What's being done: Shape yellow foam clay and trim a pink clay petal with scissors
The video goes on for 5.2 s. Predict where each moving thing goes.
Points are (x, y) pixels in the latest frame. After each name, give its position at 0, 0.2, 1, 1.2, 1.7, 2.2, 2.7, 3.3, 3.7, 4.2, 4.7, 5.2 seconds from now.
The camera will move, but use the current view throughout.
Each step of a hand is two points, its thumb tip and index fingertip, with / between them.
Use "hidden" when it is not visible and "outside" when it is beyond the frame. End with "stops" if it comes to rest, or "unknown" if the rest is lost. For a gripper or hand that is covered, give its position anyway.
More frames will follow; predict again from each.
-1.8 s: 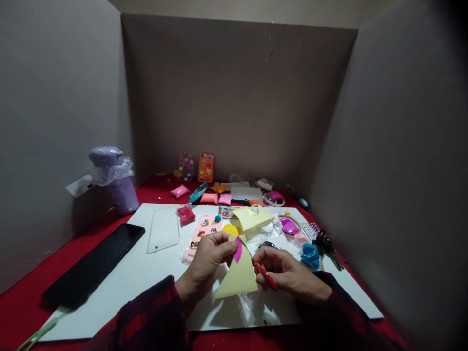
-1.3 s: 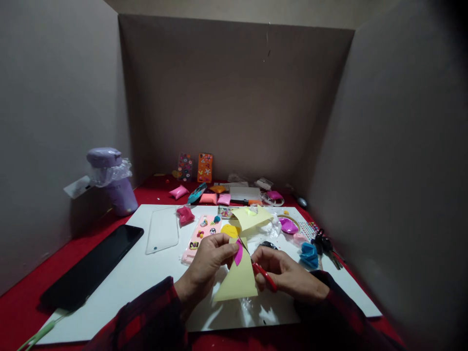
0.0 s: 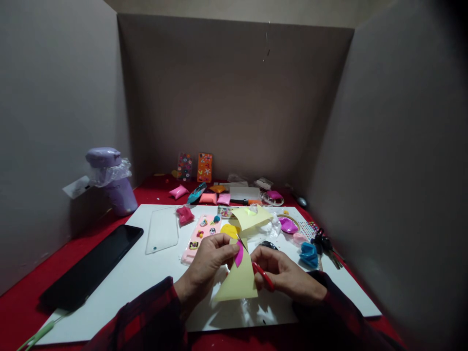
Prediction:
red-handled scissors: (256, 266) (256, 266) (260, 256) (265, 252) (260, 259) (268, 249) (264, 253) (281, 232) (278, 233) (277, 235) (270, 230) (268, 238)
yellow paper with pink clay petal: (239, 274) (239, 274) (240, 275) (240, 280) (241, 278) (245, 285) (247, 294) (250, 237) (243, 227) (236, 229) (229, 222) (228, 226)
left hand: (242, 246)/(235, 254) (241, 246)/(234, 254) (242, 244)/(235, 254) (246, 249)/(239, 259) (246, 246)/(237, 259) (257, 258)/(244, 268) (261, 263)/(250, 274) (267, 253)/(261, 245) (263, 235)/(262, 241) (260, 232)/(253, 223) (249, 232)/(244, 232) (245, 237)/(241, 238)
right hand: (254, 281)/(253, 268) (254, 280)/(253, 269) (258, 264)/(253, 256) (256, 261)/(259, 251) (253, 266)/(252, 255) (258, 254)/(259, 245) (254, 260)/(256, 249) (273, 231)/(278, 226) (268, 229)/(276, 226) (262, 233)/(275, 228) (260, 227)/(264, 224) (257, 237)/(260, 233)

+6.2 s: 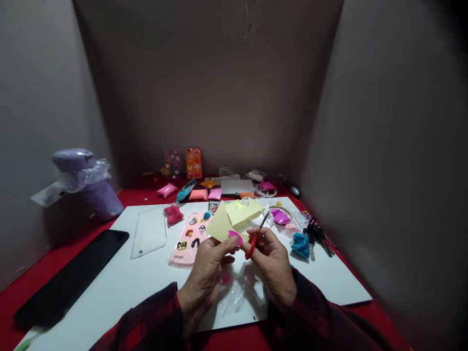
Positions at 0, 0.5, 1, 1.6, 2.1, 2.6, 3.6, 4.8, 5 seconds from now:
red-handled scissors: (255, 239) (254, 239) (238, 261) stops
yellow paper with pink clay petal: (223, 227) (222, 226) (206, 219) stops
left hand: (237, 236)/(238, 236) (237, 236)/(236, 239) (220, 228)/(220, 230) (220, 230)/(221, 234) (223, 231)/(222, 235) (223, 230)/(222, 235) (221, 230)/(221, 233) (224, 230)/(226, 234) (223, 229)/(225, 232)
right hand: (242, 241)/(249, 233) (241, 242)/(248, 233) (225, 270)/(230, 260) (224, 274)/(229, 264) (225, 268)/(227, 261) stops

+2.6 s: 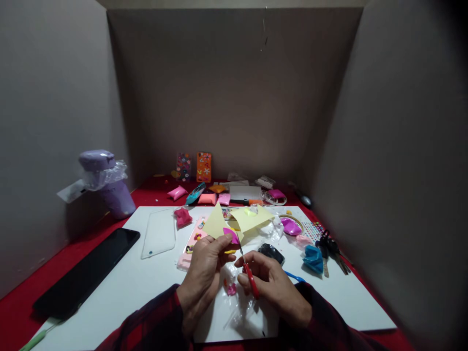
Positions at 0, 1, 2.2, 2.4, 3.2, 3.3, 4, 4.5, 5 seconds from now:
left hand: (235, 236)/(234, 241) (233, 236)/(232, 239) (236, 236)/(237, 241) (236, 235)/(237, 238) (235, 233)/(239, 233) (236, 233)/(240, 231) (239, 234)/(240, 238) stops
right hand: (236, 275)/(237, 268) (236, 276)/(237, 268) (237, 277)/(239, 270) (237, 277)/(238, 269) (239, 281)/(239, 269) (239, 281)/(239, 269) (238, 285)/(241, 271) (242, 279)/(240, 269) (243, 280)/(241, 269)

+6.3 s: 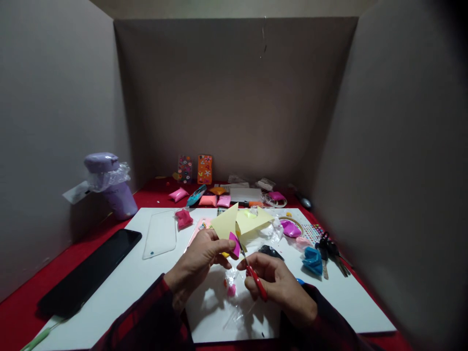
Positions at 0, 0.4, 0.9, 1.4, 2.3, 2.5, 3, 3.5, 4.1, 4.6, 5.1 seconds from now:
left hand: (237, 246)/(238, 246) (237, 247)/(238, 249) (237, 247)/(238, 249) (235, 250)/(235, 251) (239, 246)/(240, 246) (239, 247)/(240, 248) (236, 252)/(238, 253) (235, 254)/(238, 254) (235, 254)/(238, 254) stops
right hand: (241, 282)/(241, 271) (243, 281)/(241, 271) (243, 285)/(240, 273) (243, 281)/(238, 272) (244, 281)/(238, 270) (243, 283)/(239, 271) (245, 286)/(240, 273) (245, 287)/(240, 273) (246, 288)/(242, 275) stops

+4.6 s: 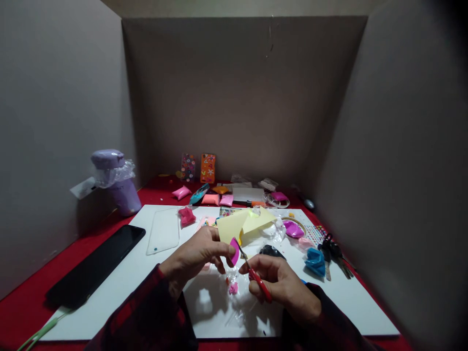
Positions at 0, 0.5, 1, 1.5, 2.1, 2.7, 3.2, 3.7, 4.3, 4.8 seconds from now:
red-handled scissors: (252, 272) (252, 272) (252, 272) (252, 271) (253, 272) (273, 259) (273, 245) (270, 254) (283, 244) (291, 244)
yellow paper with pink clay petal: (232, 230) (232, 230) (232, 231) (232, 231) (233, 232) (232, 234) (242, 240) (252, 248) (265, 236) (274, 233)
left hand: (237, 255)/(239, 255) (235, 255)/(239, 253) (235, 257)/(241, 256) (237, 258)/(241, 257) (235, 258)/(240, 257) (236, 257)/(239, 257) (249, 266)/(252, 269) (262, 273)/(257, 278) (268, 258)/(263, 262) (272, 249)/(266, 258)
right hand: (246, 288)/(243, 275) (247, 288)/(243, 275) (246, 289)/(243, 276) (246, 288)/(243, 275) (245, 286)/(244, 275) (266, 277)/(264, 261) (261, 253)/(264, 243) (256, 264)/(256, 242) (269, 246)/(276, 234) (276, 242)/(283, 234)

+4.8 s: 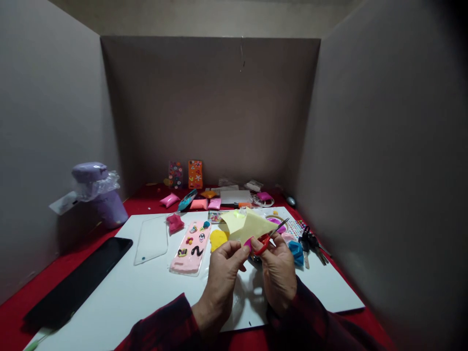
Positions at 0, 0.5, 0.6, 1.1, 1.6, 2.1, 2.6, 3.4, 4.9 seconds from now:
red-handled scissors: (268, 238) (264, 241) (265, 241) (264, 238) (264, 240) (273, 231) (254, 254) (260, 243) (265, 245)
yellow paper with pink clay petal: (253, 230) (250, 231) (249, 231) (245, 230) (234, 228) (241, 240) (243, 253) (248, 246) (250, 244)
left hand: (251, 244)/(247, 253) (247, 242)/(243, 255) (246, 240)/(243, 253) (243, 241)/(238, 254) (231, 237)/(232, 243) (234, 245)/(225, 254) (241, 261)/(230, 263) (245, 252)/(239, 252) (243, 242)/(245, 249)
right hand: (254, 238)/(263, 230) (250, 240)/(259, 231) (251, 239)/(259, 231) (250, 240)/(258, 231) (252, 239)/(259, 237) (263, 231)/(268, 223) (242, 264)/(247, 246) (248, 247)/(257, 236) (249, 244)/(261, 238)

